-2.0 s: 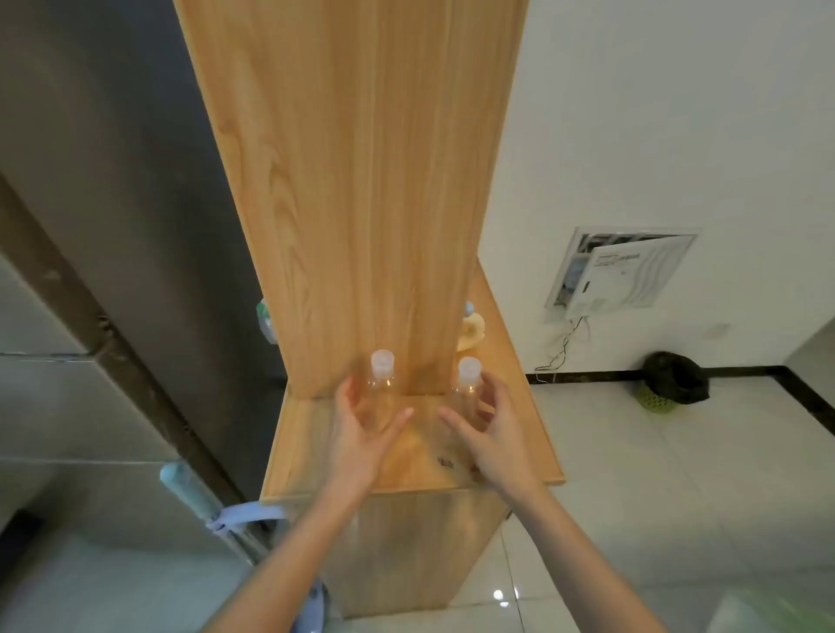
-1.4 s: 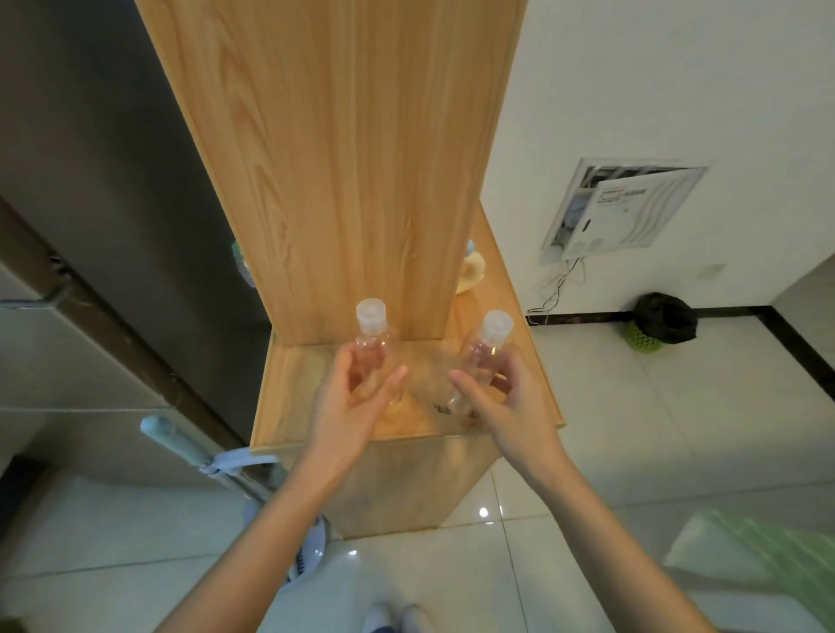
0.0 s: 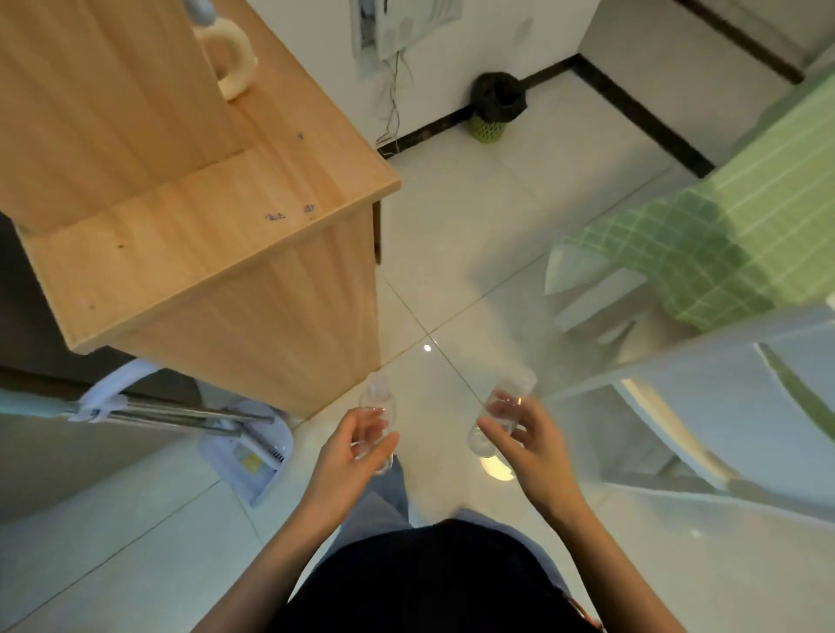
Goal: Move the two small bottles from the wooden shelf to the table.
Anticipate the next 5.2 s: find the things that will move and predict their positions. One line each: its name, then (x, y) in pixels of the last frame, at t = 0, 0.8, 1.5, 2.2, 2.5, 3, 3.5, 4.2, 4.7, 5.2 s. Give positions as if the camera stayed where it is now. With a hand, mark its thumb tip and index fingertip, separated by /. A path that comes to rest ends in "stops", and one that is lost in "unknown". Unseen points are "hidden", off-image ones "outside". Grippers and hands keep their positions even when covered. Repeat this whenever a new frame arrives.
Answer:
small clear plastic bottle: (378, 426) outside outside outside outside outside outside outside outside outside
small clear plastic bottle: (498, 415) outside outside outside outside outside outside outside outside outside
small translucent bottle cap: (377, 385) outside outside outside outside outside outside outside outside outside
small translucent bottle cap: (522, 381) outside outside outside outside outside outside outside outside outside
left hand: (394, 434)/(388, 412) outside outside outside outside outside outside outside outside outside
right hand: (478, 417)/(490, 393) outside outside outside outside outside outside outside outside outside

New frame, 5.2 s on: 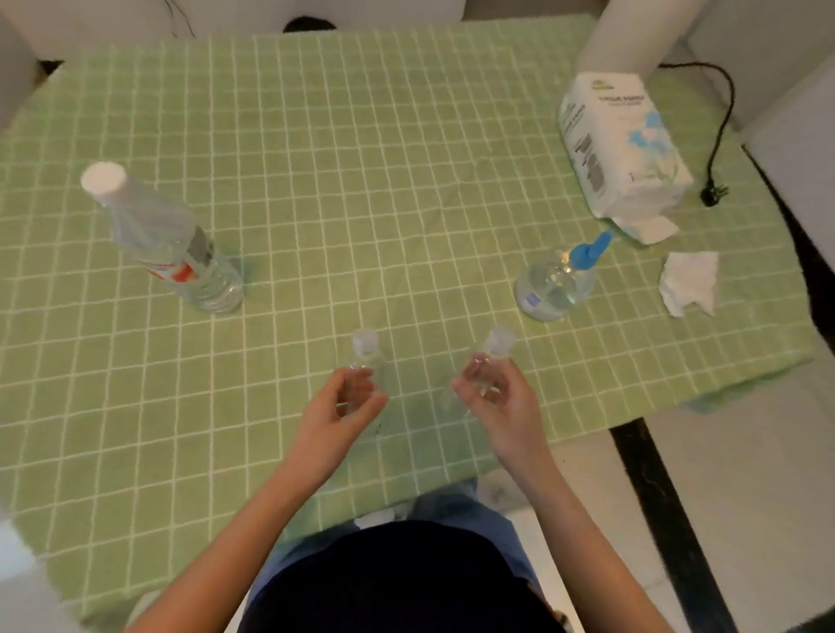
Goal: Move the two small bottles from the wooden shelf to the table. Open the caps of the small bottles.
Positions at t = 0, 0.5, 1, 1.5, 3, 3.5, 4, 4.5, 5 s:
small clear plastic bottle: (365, 382) (444, 375) (396, 290) (400, 303) (404, 317) stops
small clear plastic bottle: (479, 376) (563, 336) (513, 298) (485, 318) (489, 392) (491, 393) (484, 383) (484, 379) (476, 363)
small translucent bottle cap: (365, 342) (442, 338) (392, 265) (396, 280) stops
small translucent bottle cap: (500, 342) (549, 304) (500, 267) (478, 274) (500, 346) (498, 348) (496, 346) (497, 343) (503, 329)
left hand: (382, 396)/(376, 375) (460, 380)/(445, 359) (412, 297)/(395, 279) (420, 310)/(397, 285) (481, 366)/(459, 368) (479, 374)/(449, 364) (478, 371)/(450, 362) (477, 367)/(451, 362) (474, 351)/(456, 321)
right hand: (450, 381)/(462, 370) (518, 354)/(519, 332) (472, 313)/(476, 291) (457, 319)/(450, 290) (481, 346)/(483, 336) (494, 353)/(482, 329) (483, 351)/(473, 328) (483, 342)/(477, 335) (487, 330)/(494, 314)

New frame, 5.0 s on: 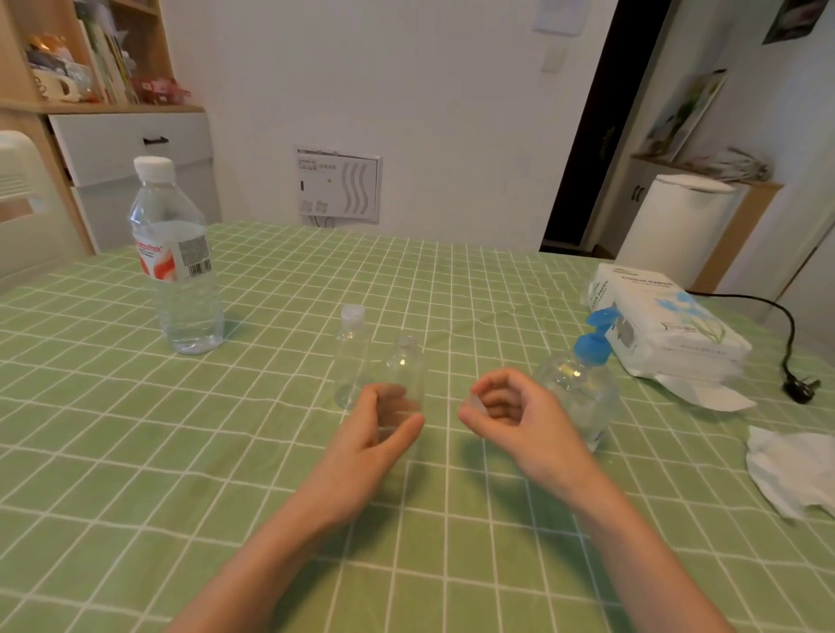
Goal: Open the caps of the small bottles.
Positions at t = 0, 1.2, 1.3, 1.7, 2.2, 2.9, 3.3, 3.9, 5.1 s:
small clear plastic bottle: (351, 363) (351, 363) (351, 363) (351, 363) (376, 376) (394, 446) (388, 453) (392, 454) (386, 450)
small clear plastic bottle: (403, 384) (419, 350) stops
small translucent bottle cap: (352, 315) (352, 315) (352, 315) (352, 315) (384, 334) (427, 421) (427, 430) (427, 435) (452, 421)
small translucent bottle cap: (474, 407) (457, 386) stops
left hand: (424, 417)/(415, 386) (441, 373)/(400, 340) (441, 384)/(394, 343) (379, 387)/(334, 370) (399, 383)/(380, 361) (421, 480)/(387, 471) (408, 487)/(383, 470) (410, 490)/(389, 461) (405, 479)/(381, 460)
right hand: (455, 411)/(467, 391) (443, 395)/(460, 367) (444, 398)/(465, 367) (430, 431)/(444, 410) (414, 410)/(422, 401) (402, 417)/(419, 428) (400, 441)/(412, 423) (407, 447)/(418, 432) (441, 441)/(433, 410)

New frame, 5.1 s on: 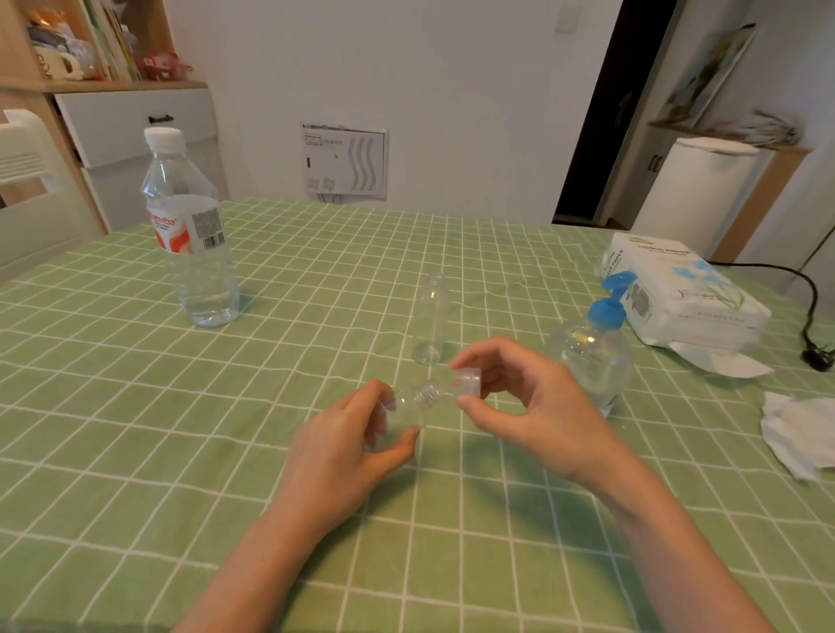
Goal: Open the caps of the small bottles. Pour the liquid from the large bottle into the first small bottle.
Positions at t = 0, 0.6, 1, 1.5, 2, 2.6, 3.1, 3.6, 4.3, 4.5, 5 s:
small clear plastic bottle: (403, 411) (375, 390) (376, 388) (442, 381) (556, 347) (562, 326) (565, 320) (564, 327) (570, 323) stops
small translucent bottle cap: (467, 382) (431, 397) stops
left hand: (421, 440)/(398, 423) (401, 408)/(376, 406) (403, 407)/(379, 406) (478, 393)/(448, 367) (591, 354)/(567, 341) (601, 327)/(584, 318) (604, 320)/(591, 311) (600, 333)/(589, 322) (606, 327)/(597, 314) stops
right hand: (456, 403)/(449, 373) (413, 408)/(420, 384) (411, 414)/(417, 381) (525, 379)/(515, 374) (660, 290)/(641, 298) (580, 230)/(563, 265) (567, 229)/(558, 277) (558, 246)/(552, 294) (554, 235)/(550, 284) (550, 240)/(546, 286) (547, 234)/(549, 272)

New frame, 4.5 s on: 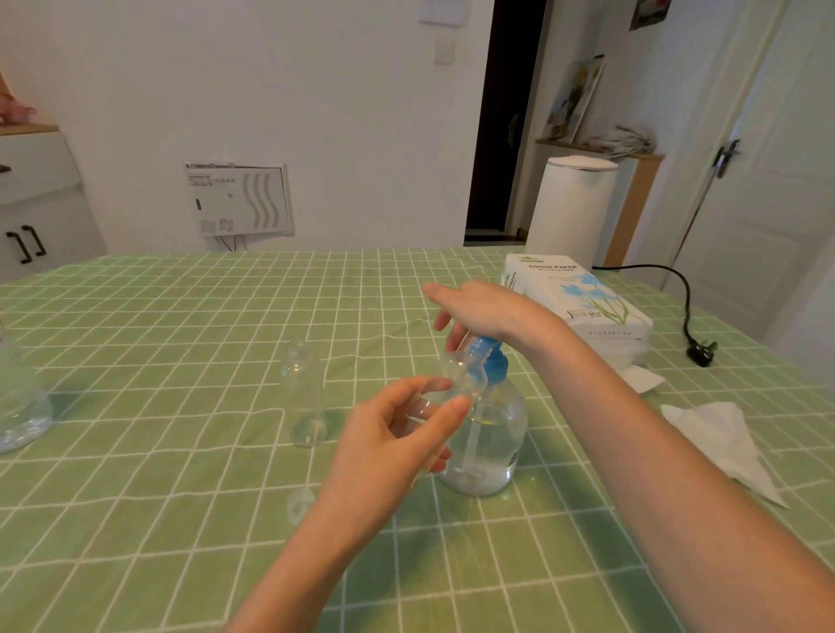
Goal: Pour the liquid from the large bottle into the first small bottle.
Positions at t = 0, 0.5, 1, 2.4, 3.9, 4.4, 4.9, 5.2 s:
right hand: (423, 283)/(432, 332) (419, 278)/(432, 315) (415, 294)/(426, 336) (413, 289)/(434, 323) (421, 292)/(437, 310) (433, 272)/(441, 317) (434, 312)/(434, 342) (434, 305)/(440, 331)

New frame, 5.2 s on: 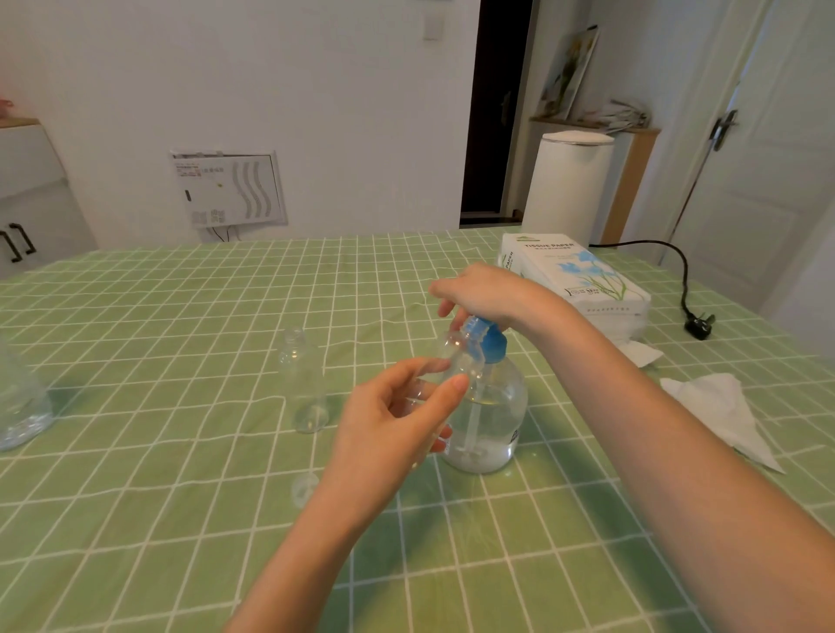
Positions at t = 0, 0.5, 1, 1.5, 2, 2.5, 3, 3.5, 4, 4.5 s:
right hand: (431, 286)/(437, 313) (428, 258)/(433, 315) (432, 273)/(433, 317) (428, 281)/(433, 325) (428, 293)/(430, 326) (429, 276)/(436, 306) (425, 298)/(425, 329) (423, 297)/(430, 317) (432, 299)/(432, 319) (437, 304)/(428, 325)

